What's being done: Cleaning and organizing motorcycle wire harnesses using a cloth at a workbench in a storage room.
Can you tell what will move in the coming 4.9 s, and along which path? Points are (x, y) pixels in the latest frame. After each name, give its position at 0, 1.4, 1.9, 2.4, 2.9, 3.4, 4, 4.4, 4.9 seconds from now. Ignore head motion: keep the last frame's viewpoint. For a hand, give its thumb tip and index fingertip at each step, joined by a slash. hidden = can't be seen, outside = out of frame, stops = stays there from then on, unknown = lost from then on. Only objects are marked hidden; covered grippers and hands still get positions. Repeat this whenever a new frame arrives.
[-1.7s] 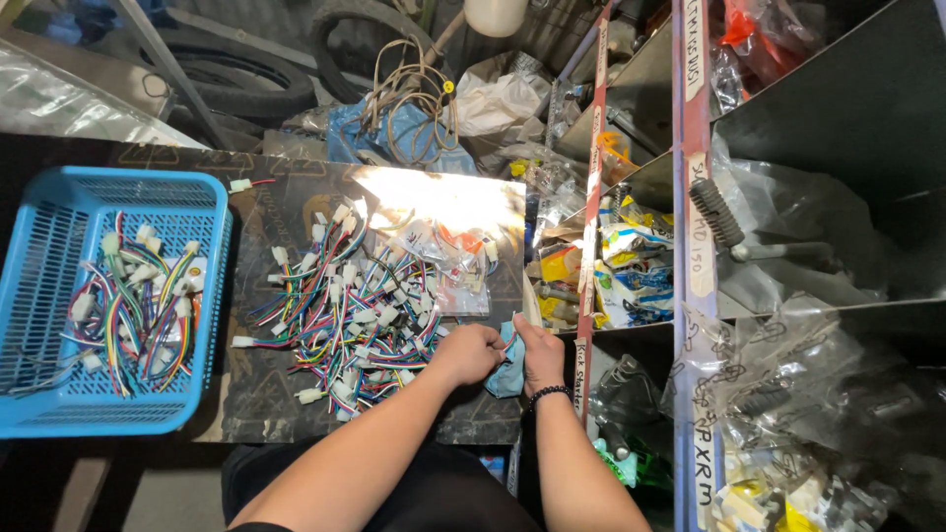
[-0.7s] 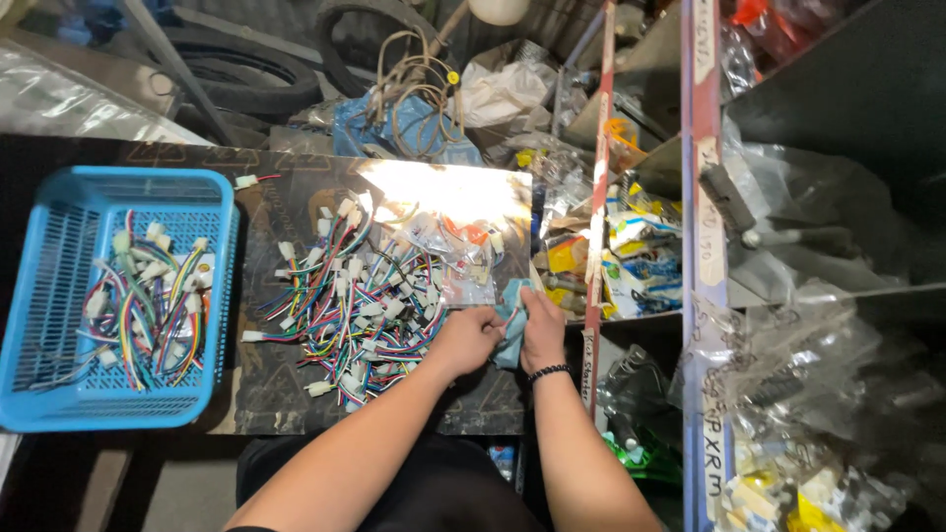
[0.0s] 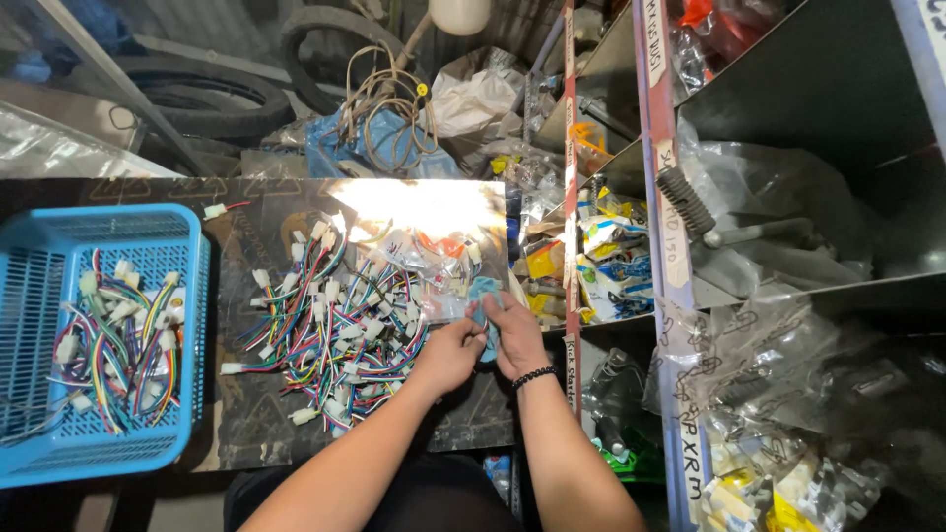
light blue cloth: (485, 307) (463, 302) (389, 331) (360, 318) (368, 320) (376, 331) (382, 333) (391, 326) (396, 324)
multicolored wire harness with white connector: (483, 328) (464, 317) (389, 333) (364, 330) (368, 331) (365, 334) (368, 335) (373, 328) (373, 327)
left hand: (483, 341)/(484, 340) (469, 330)/(474, 340) (401, 347)/(409, 360) (375, 351)/(383, 350) (379, 355)/(387, 352) (371, 346)/(379, 349) (366, 351)/(374, 345) (376, 337)/(387, 334) (377, 341)/(377, 332)
right hand: (485, 294)/(484, 296) (471, 278)/(465, 294) (391, 305)/(387, 308) (366, 292)/(364, 302) (371, 292)/(368, 305) (366, 301)/(365, 304) (365, 303)/(368, 301) (385, 279)/(380, 287) (395, 274)/(390, 289)

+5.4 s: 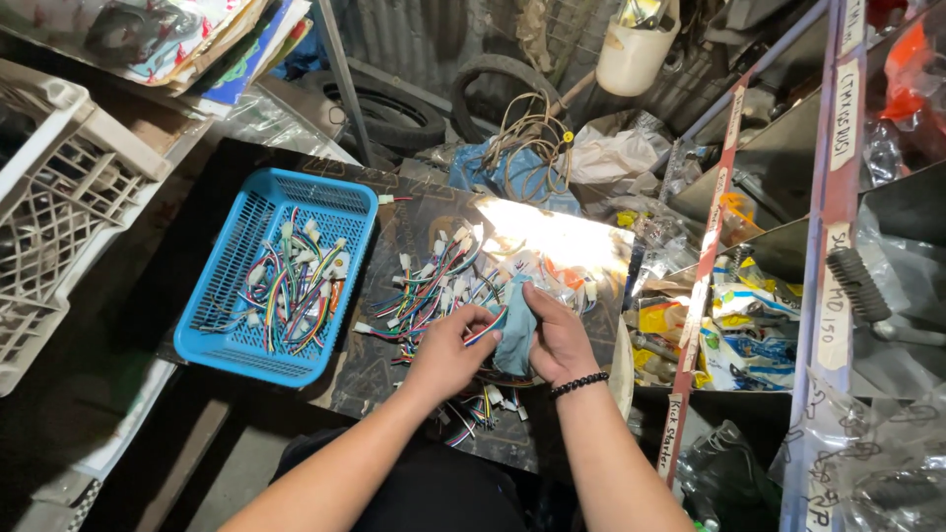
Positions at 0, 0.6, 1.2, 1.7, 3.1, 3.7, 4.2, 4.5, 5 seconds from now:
multicolored wire harness with white connector: (489, 325) (491, 327) (491, 327) (495, 321) (501, 322) (504, 333) (516, 326) (514, 323) (515, 315)
left hand: (496, 339)/(493, 327) (499, 338)/(500, 326) (499, 339)/(502, 332) (500, 333)/(507, 327) (497, 332)/(507, 331) (512, 337)/(517, 335) (519, 335)/(522, 335) (518, 335)/(522, 335) (516, 327)/(522, 328)

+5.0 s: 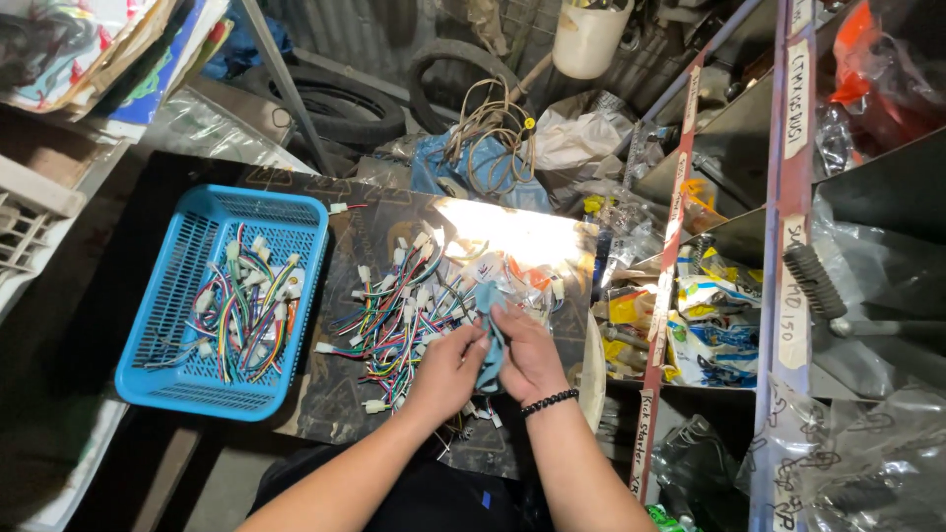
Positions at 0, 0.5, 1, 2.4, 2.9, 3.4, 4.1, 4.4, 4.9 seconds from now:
light blue cloth: (489, 334) (495, 334) (494, 331) (508, 316) (513, 318) (517, 320) (520, 327) (526, 326) (513, 333)
multicolored wire harness with white connector: (482, 331) (490, 342) (490, 323) (503, 315) (504, 317) (510, 319) (516, 319) (515, 331) (499, 315)
left hand: (483, 345)/(490, 344) (492, 356)/(492, 351) (483, 339)/(495, 345) (491, 335)/(502, 342) (494, 337)/(505, 345) (498, 342)/(509, 352) (505, 344)/(511, 354) (505, 345)/(513, 354) (488, 327)/(503, 330)
right hand: (495, 302)/(491, 303) (513, 303)/(498, 307) (511, 291)/(505, 295) (526, 278)/(514, 288) (530, 281)/(518, 291) (537, 287)/(519, 297) (540, 285)/(519, 300) (553, 277)/(526, 306) (517, 287)/(508, 303)

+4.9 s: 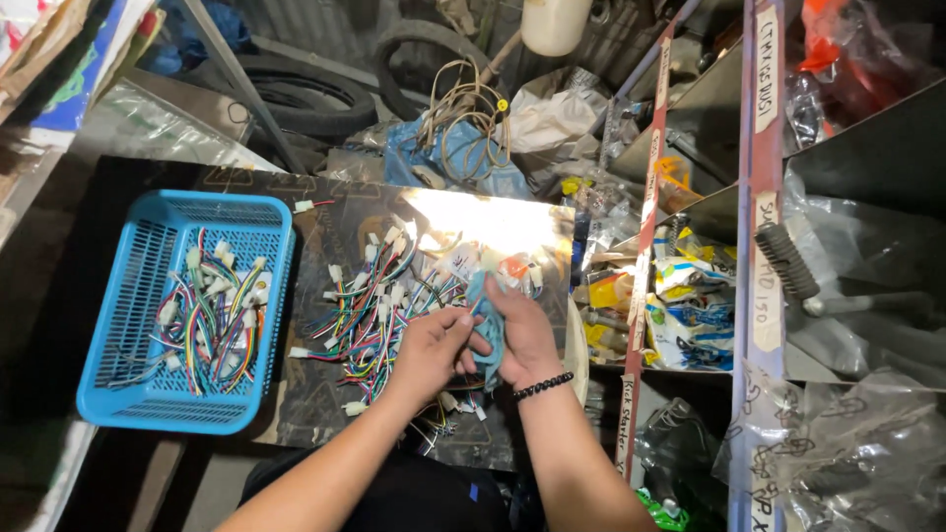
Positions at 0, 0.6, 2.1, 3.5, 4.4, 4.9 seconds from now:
light blue cloth: (488, 325) (477, 335) (464, 357) (476, 352) (477, 350) (474, 358)
multicolored wire harness with white connector: (475, 307) (389, 263) (444, 286) (410, 326) (407, 334) (409, 326)
left hand: (464, 320)/(480, 322) (369, 272)/(398, 300) (418, 301)/(422, 337) (452, 305)/(449, 299) stops
right hand: (489, 278)/(481, 294) (492, 288)/(480, 298) (479, 300)/(462, 310) (469, 309)/(461, 305) (473, 310)/(465, 303) (459, 312)/(457, 312)

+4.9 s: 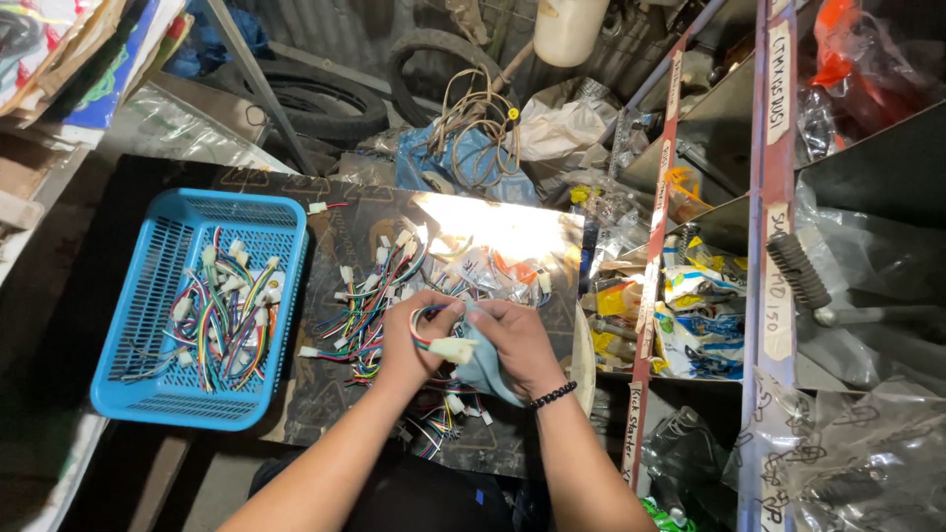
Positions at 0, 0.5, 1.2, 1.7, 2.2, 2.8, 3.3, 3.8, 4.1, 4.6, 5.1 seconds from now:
light blue cloth: (485, 359) (481, 350) (481, 356) (478, 358) (477, 360) (477, 361) (474, 368) (484, 350) (481, 353) (470, 370) (464, 374)
multicolored wire harness with white connector: (421, 327) (426, 334) (428, 354) (423, 363) (423, 361) (437, 352) (453, 348) (449, 342) (443, 349) (435, 322) (418, 304)
left hand: (459, 309)/(457, 307) (466, 309)/(463, 308) (466, 310)/(464, 306) (464, 309)/(463, 304) (463, 310)/(461, 305) (463, 316)/(459, 314) (469, 320)/(467, 321) (467, 318)/(465, 316) (462, 325)/(462, 324) (444, 329)/(439, 341) (422, 318)/(436, 320)
right hand: (471, 314)/(468, 314) (480, 305)/(482, 325) (480, 303)/(482, 314) (483, 296)/(479, 311) (476, 308)/(472, 313) (482, 311)/(470, 323) (486, 319)/(475, 320) (493, 322)/(484, 327) (488, 324)/(475, 328) (477, 331)/(482, 347) (470, 333)/(461, 329)

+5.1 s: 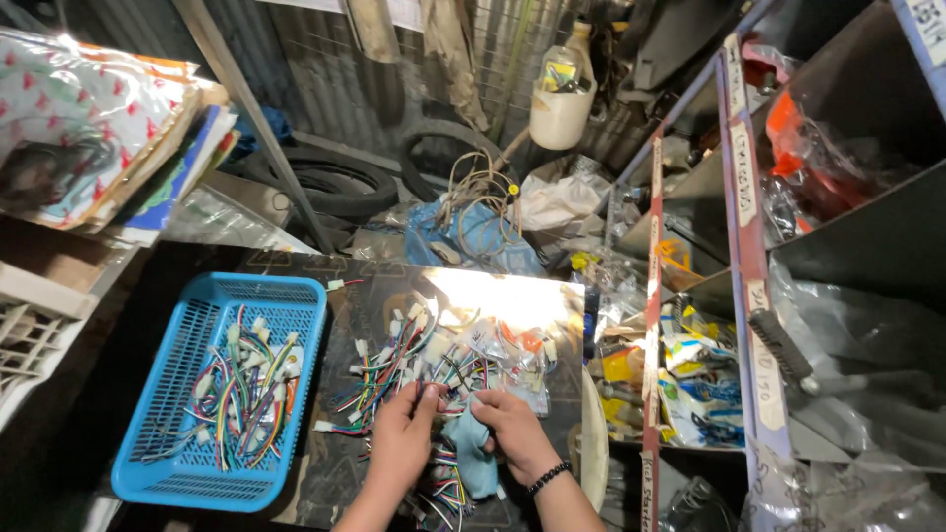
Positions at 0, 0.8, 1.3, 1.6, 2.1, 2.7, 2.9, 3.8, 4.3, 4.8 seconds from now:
light blue cloth: (471, 449) (475, 452) (476, 443) (480, 442) (472, 449) (457, 433) (459, 435) (467, 428) stops
left hand: (432, 395)/(444, 396) (432, 403)/(445, 404) (431, 398)/(443, 402) (432, 398)/(445, 398) (439, 405)/(448, 408) (440, 391)/(451, 391) (440, 391)/(450, 387) (442, 407)/(439, 425) (443, 405)/(455, 405) (438, 404)/(444, 392)
right hand: (477, 408)/(468, 403) (478, 399)/(470, 404) (479, 392)/(469, 395) (478, 393)/(472, 397) (475, 398)/(471, 395) (467, 386)/(465, 386) (470, 388)/(463, 385) (463, 386)/(467, 382) (479, 387)/(476, 385) (477, 393)/(472, 385)

